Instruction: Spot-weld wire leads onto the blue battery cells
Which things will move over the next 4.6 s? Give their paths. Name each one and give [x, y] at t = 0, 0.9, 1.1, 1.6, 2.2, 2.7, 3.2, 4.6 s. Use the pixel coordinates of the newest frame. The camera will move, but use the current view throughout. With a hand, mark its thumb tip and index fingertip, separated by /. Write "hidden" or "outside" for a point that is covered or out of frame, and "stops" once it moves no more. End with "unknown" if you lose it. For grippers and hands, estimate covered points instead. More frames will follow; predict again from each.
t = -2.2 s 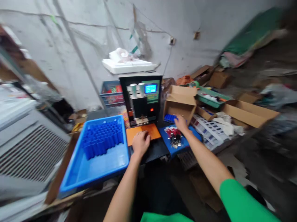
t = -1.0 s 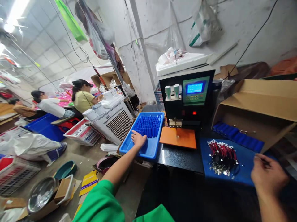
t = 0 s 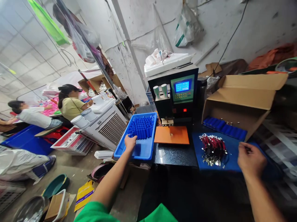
bunch of blue battery cells: [131, 136] [158, 120] [158, 119] [159, 120] stops
left hand: [137, 135]/[133, 133] [164, 119]/[161, 116] [164, 119]/[161, 116] [166, 121]/[162, 116] [165, 122]/[162, 115] [166, 124]/[154, 117] [173, 153]/[169, 143] [180, 156]/[182, 152]
right hand: [240, 145]/[240, 144] [240, 141]/[238, 140] [239, 140]/[237, 140] [240, 140]/[237, 139] [240, 139]/[237, 140] [241, 138]/[237, 137] [233, 135]/[229, 136] [218, 124]/[217, 126]

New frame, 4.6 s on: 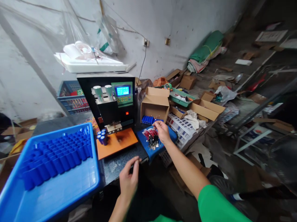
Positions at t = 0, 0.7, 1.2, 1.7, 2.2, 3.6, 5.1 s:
blue battery cell: hidden hidden hidden hidden [102, 145] [115, 141] [117, 141]
red and black wire lead: [154, 126] [133, 149] [128, 155] [133, 152] [133, 156] [119, 136] [121, 136]
left hand: [138, 162]/[138, 158] [134, 153]/[134, 154] [127, 156]/[128, 159] [118, 150]/[114, 151] [108, 143]/[102, 146] [120, 141]/[119, 137] [121, 141]/[121, 137]
right hand: [155, 122]/[154, 124] [135, 143]/[134, 145] [129, 157]/[129, 153] [132, 152]/[133, 154] [133, 154]/[134, 156] [119, 134]/[118, 137] [122, 136]/[121, 139]

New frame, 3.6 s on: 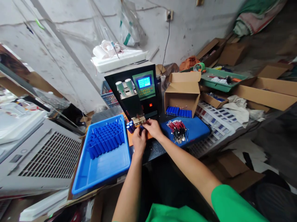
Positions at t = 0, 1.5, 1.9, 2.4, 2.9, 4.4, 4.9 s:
red and black wire lead: [143, 125] [144, 125] [146, 127] [148, 127] [147, 130] [148, 127] [144, 125]
left hand: [144, 129]/[143, 126] [145, 129]/[145, 126] [145, 129]/[144, 127] [140, 134]/[141, 132] [144, 135]/[145, 135] [145, 128]/[145, 127] [144, 128]/[144, 124]
right hand: [142, 123]/[143, 125] [145, 125]/[145, 128] [147, 126]/[149, 130] [148, 126]/[151, 130] [147, 130]/[148, 131] [150, 124]/[151, 127] [144, 122]/[146, 126]

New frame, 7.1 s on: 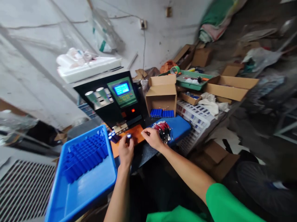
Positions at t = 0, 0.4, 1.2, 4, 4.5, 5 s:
blue battery cell: [129, 139] [157, 114] [160, 109] hidden hidden hidden
red and black wire lead: hidden hidden hidden [168, 122] [169, 119] [166, 113]
left hand: [133, 137]/[131, 134] [159, 115]/[159, 109] [162, 113]/[165, 109] unknown
right hand: [144, 131]/[143, 133] [176, 117]/[174, 119] [175, 118]/[173, 120] [165, 120]/[168, 123] [167, 117]/[170, 120] [168, 111]/[168, 112]

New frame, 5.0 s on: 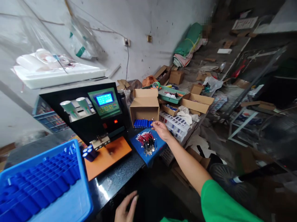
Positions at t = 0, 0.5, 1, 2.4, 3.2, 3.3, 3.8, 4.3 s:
red and black wire lead: [152, 126] [129, 150] [125, 160] [120, 151] [110, 150] stops
left hand: [136, 199]/[136, 193] [128, 156]/[128, 152] [126, 162]/[127, 162] [112, 155]/[112, 152] stops
right hand: [153, 123]/[153, 125] [132, 150]/[132, 150] [131, 152]/[125, 158] [119, 149]/[120, 151] [109, 149]/[109, 151] stops

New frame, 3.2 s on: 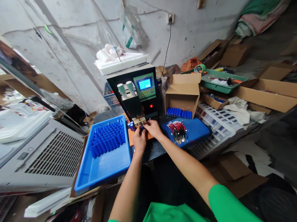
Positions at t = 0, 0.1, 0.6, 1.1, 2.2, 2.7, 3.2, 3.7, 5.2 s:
blue battery cell: [141, 129] [141, 129] [141, 129] [141, 129] [145, 129] [146, 129] [146, 133] [146, 133] [144, 130]
red and black wire lead: [144, 125] [144, 125] [143, 125] [144, 125] [147, 126] [148, 128] [148, 129] [154, 132] [156, 127]
left hand: [145, 129]/[144, 125] [145, 129]/[144, 125] [145, 129]/[144, 127] [145, 129]/[144, 126] [139, 134]/[140, 131] [143, 137]/[144, 136] [146, 136]/[147, 136] [147, 135]/[147, 136] [146, 131]/[144, 128]
right hand: [143, 124]/[143, 126] [143, 124]/[143, 126] [143, 124]/[142, 126] [143, 124]/[143, 126] [147, 126]/[151, 129] [147, 126]/[150, 129] [146, 128]/[149, 130] [153, 128]/[154, 133] [156, 125]/[158, 129]

